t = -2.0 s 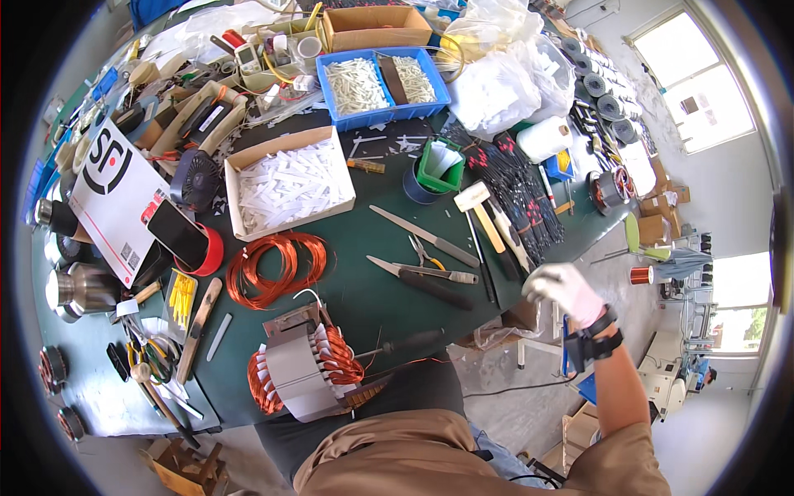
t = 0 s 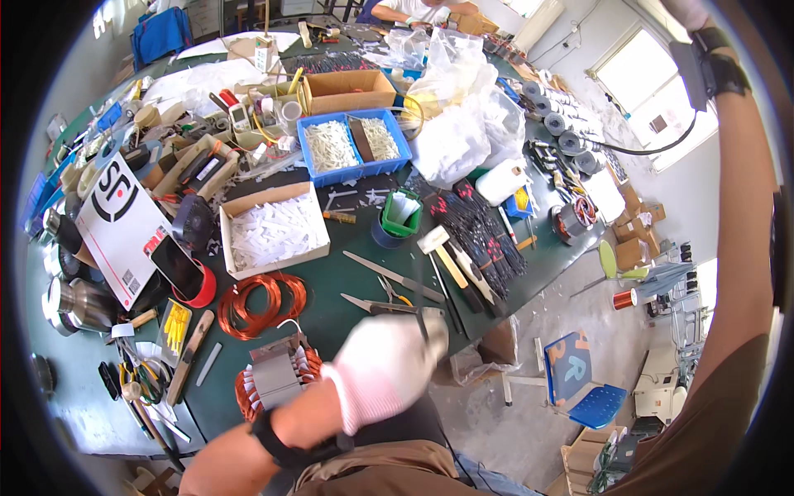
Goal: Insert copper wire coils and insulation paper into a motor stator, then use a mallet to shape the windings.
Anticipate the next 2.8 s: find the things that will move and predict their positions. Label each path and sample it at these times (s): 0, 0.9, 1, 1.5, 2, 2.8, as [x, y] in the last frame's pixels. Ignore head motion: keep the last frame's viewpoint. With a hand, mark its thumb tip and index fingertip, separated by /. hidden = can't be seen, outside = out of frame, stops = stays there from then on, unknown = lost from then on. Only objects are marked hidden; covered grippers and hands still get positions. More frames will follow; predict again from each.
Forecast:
left hand: [439, 340]/[432, 339] [305, 262]/[318, 240] [241, 238]/[269, 217] [84, 207]/[108, 191] [214, 461]/[222, 463] outside
right hand: outside [459, 303]/[461, 314] [498, 300]/[499, 303] [553, 277]/[559, 273] [526, 398]/[528, 394] [418, 423]/[406, 421]

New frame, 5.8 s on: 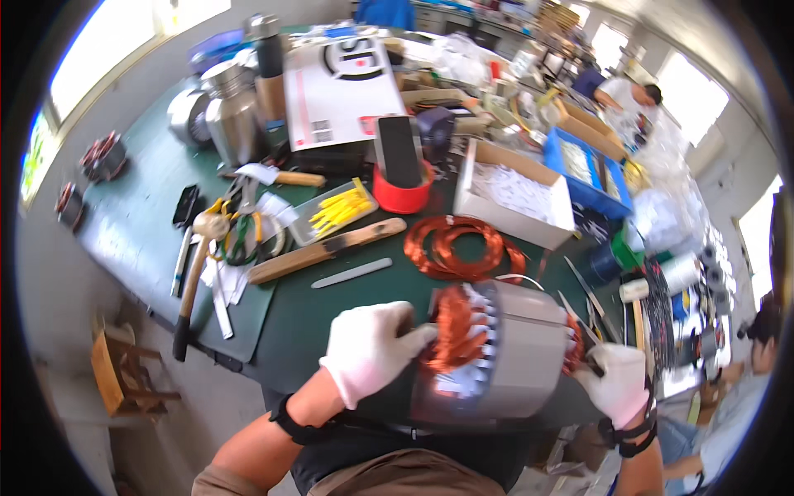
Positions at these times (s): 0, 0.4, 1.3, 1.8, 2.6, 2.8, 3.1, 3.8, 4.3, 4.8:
motor stator with copper windings: [502, 347] [444, 339] [497, 339] [510, 336] [505, 346] [496, 348] [449, 343] [527, 330] stops
black-handled long metal tool: hidden [559, 359] [606, 372] [605, 365] [603, 353] stops
flat gray strip tool: [351, 273] [357, 272] [370, 270] [393, 318] [431, 328] [386, 322] [359, 301] stops
white-headed mallet: [636, 308] [636, 308] [636, 308] [636, 308] [636, 308] [636, 308] [636, 308] [636, 308] [655, 312] [649, 362]
left hand: [431, 330]/[403, 335] [377, 330]/[396, 284] [369, 304]/[364, 285] [373, 324]/[375, 318] [411, 330]/[412, 319] [395, 326]/[400, 300] [407, 335]/[420, 321] [391, 422]/[375, 393] [411, 384]/[403, 357] [287, 291]/[284, 268]
right hand: [575, 373]/[593, 364] [568, 367]/[588, 365] [606, 386]/[618, 384] [597, 317]/[589, 301] [583, 297]/[563, 296] [555, 339]/[545, 333] [473, 347]/[486, 337] [612, 351]/[618, 340] [652, 363]/[650, 366] [598, 381]/[587, 396]

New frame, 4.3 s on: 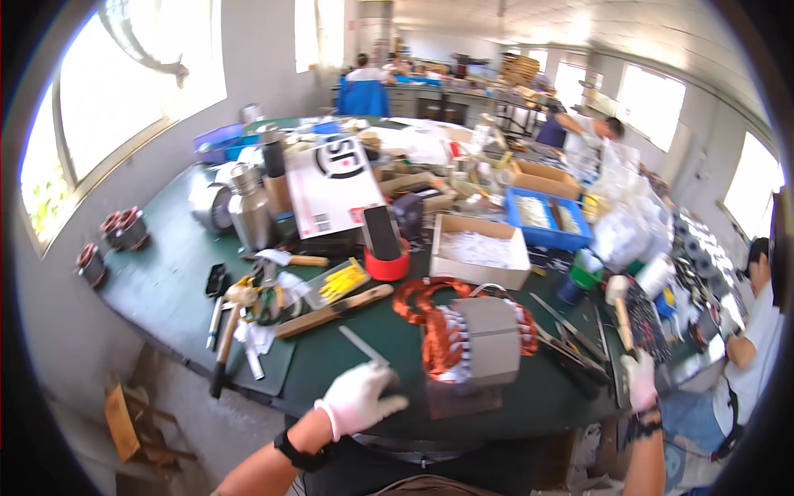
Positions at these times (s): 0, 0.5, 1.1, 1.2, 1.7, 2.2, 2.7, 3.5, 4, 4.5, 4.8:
motor stator with copper windings: [479, 341] [479, 341] [479, 341] [479, 341] [479, 341] [479, 341] [479, 341] [479, 341] [479, 341] [457, 309] [463, 318]
white-headed mallet: [622, 312] [618, 353] [535, 410] [445, 405] [476, 435] [586, 416] [536, 404] [510, 374] [505, 363] [542, 354] [580, 346]
flat wooden stick: [335, 310] [334, 310] [395, 373] [393, 370] [384, 361] [499, 411] [469, 378] [469, 392] [268, 375] [294, 323] [294, 323]
left hand: [400, 402]/[391, 383] [298, 341]/[295, 324] [368, 398]/[348, 386] [365, 395]/[344, 385] [346, 391]/[327, 386] [475, 424]/[470, 397] [523, 427]/[536, 413] [518, 426]/[516, 421] [239, 346]/[261, 356] [495, 359]/[514, 331] [396, 286]/[398, 246]
right hand: [628, 356]/[629, 359] [571, 381]/[564, 396] [466, 445]/[480, 438] [452, 447]/[468, 442] [472, 464]/[475, 460] [539, 453]/[535, 444] [532, 444]/[543, 423] [545, 412]/[554, 404] [496, 416]/[490, 423] [533, 408]/[532, 412] [592, 388]/[605, 375]

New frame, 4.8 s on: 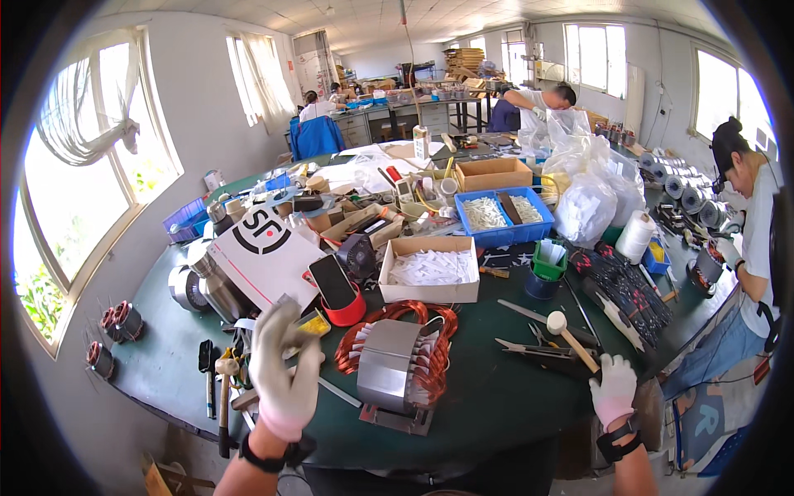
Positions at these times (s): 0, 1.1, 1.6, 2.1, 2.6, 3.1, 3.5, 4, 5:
motor stator with copper windings: [397, 365] [404, 386] stops
black-handled long metal tool: [552, 357] [552, 357] [552, 357] [552, 357] hidden hidden hidden hidden [562, 334]
white SF cardboard envelope: [267, 254] [267, 254] [267, 254] [266, 290] [196, 227] [149, 251] [197, 238] [241, 221] [241, 221]
copper wire coil: [397, 312] [397, 312] [397, 312] [397, 312] [397, 312] [397, 312] [397, 312] [397, 312] [423, 328]
left hand: [328, 348]/[317, 314] [383, 390]/[377, 371] [370, 394]/[372, 374] [251, 332]/[254, 334] [168, 270]/[172, 272] [134, 271]/[135, 277] [173, 252]/[167, 242] [183, 289]/[177, 283] [395, 330]/[381, 314]
right hand: [589, 383]/[600, 366] [475, 350]/[456, 352] [448, 394]/[456, 384] [538, 381]/[538, 375] [539, 389]/[542, 383] [538, 387]/[542, 381] [537, 388]/[542, 382] [534, 392]/[540, 385] [558, 365]/[556, 354]

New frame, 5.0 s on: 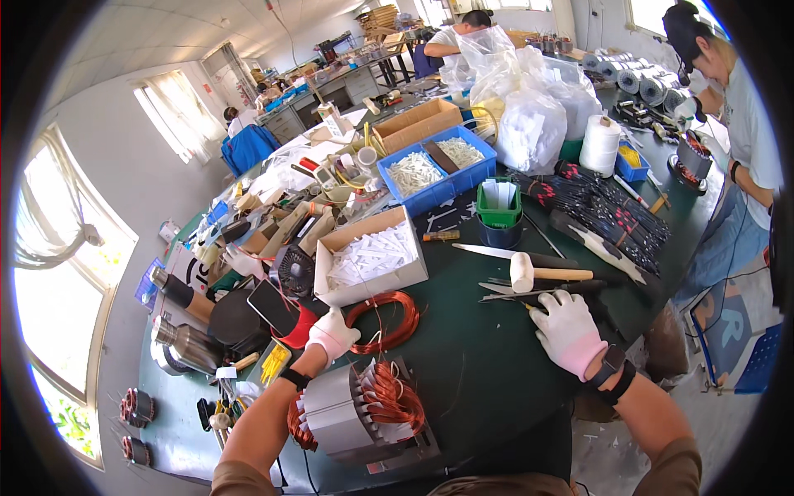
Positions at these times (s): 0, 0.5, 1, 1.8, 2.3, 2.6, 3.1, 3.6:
copper wire coil: [380, 322] [364, 327] [342, 326] [548, 249] [510, 374] [507, 356] [506, 454] [469, 456]
copper wire coil: [388, 322] [369, 329] [348, 326] [553, 257] [507, 376] [503, 363] [506, 355] [506, 355]
left hand: [354, 332]/[338, 318] [329, 320]/[324, 316] [317, 314]/[321, 304] [325, 365]/[334, 304] [319, 311]/[330, 309] [230, 444]/[243, 410] [496, 477]/[493, 469] [427, 463]/[430, 455]
right hand: [540, 328]/[534, 315] [651, 389]/[653, 386] [697, 382]/[700, 376] [569, 250]/[571, 249] [522, 354]/[519, 361] [529, 337]/[528, 335] [518, 478]/[514, 473] [400, 353]/[395, 362]

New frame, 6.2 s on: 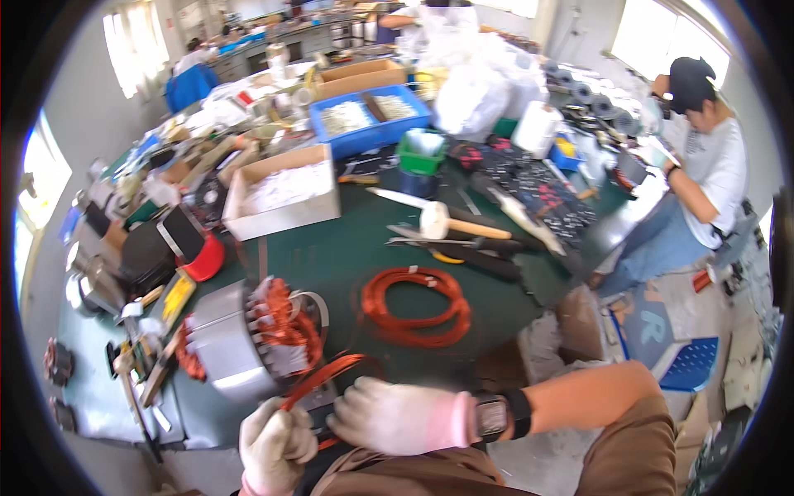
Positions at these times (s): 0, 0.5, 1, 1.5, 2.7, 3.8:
copper wire coil: [328, 394] [338, 398] [345, 402] [326, 412] [371, 393] [337, 394]
left hand: [282, 408]/[300, 418] [282, 416]/[299, 423] [292, 423]/[306, 426] [284, 416]/[306, 434] [328, 421]/[340, 431] [278, 407]/[293, 403]
right hand: [374, 426]/[364, 412] [360, 401]/[352, 359] [369, 377]/[360, 358] [360, 412]/[321, 393] [381, 438]/[378, 429] [592, 340]/[601, 340]

